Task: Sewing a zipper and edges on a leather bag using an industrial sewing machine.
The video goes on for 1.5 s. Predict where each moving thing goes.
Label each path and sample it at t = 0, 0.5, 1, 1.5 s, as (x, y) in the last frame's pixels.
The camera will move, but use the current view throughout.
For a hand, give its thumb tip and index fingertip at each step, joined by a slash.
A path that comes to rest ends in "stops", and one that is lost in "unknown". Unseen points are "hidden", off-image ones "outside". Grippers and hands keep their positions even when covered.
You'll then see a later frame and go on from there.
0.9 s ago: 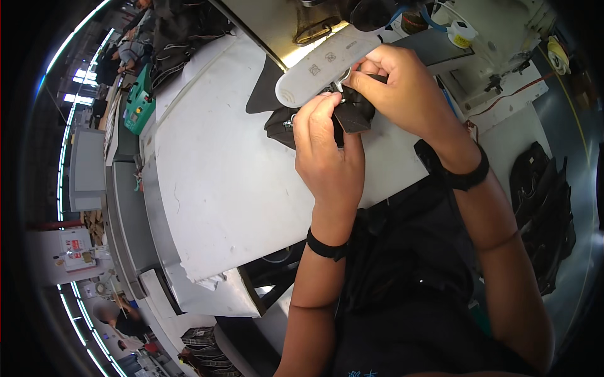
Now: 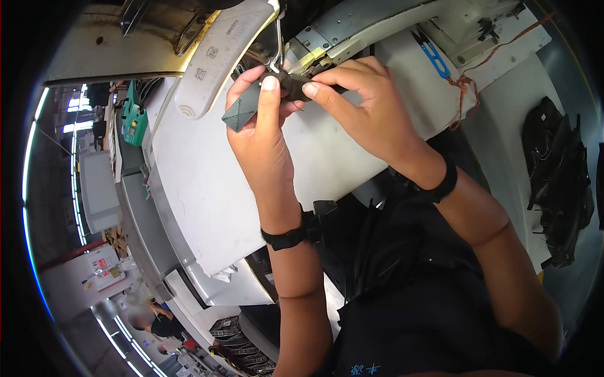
left hand: (271, 79)/(262, 69) (266, 79)/(267, 73) (259, 70)/(265, 66) (266, 71)/(261, 64)
right hand: (312, 94)/(315, 86) (314, 88)/(315, 83) (310, 85)/(314, 86) (311, 64)/(329, 61)

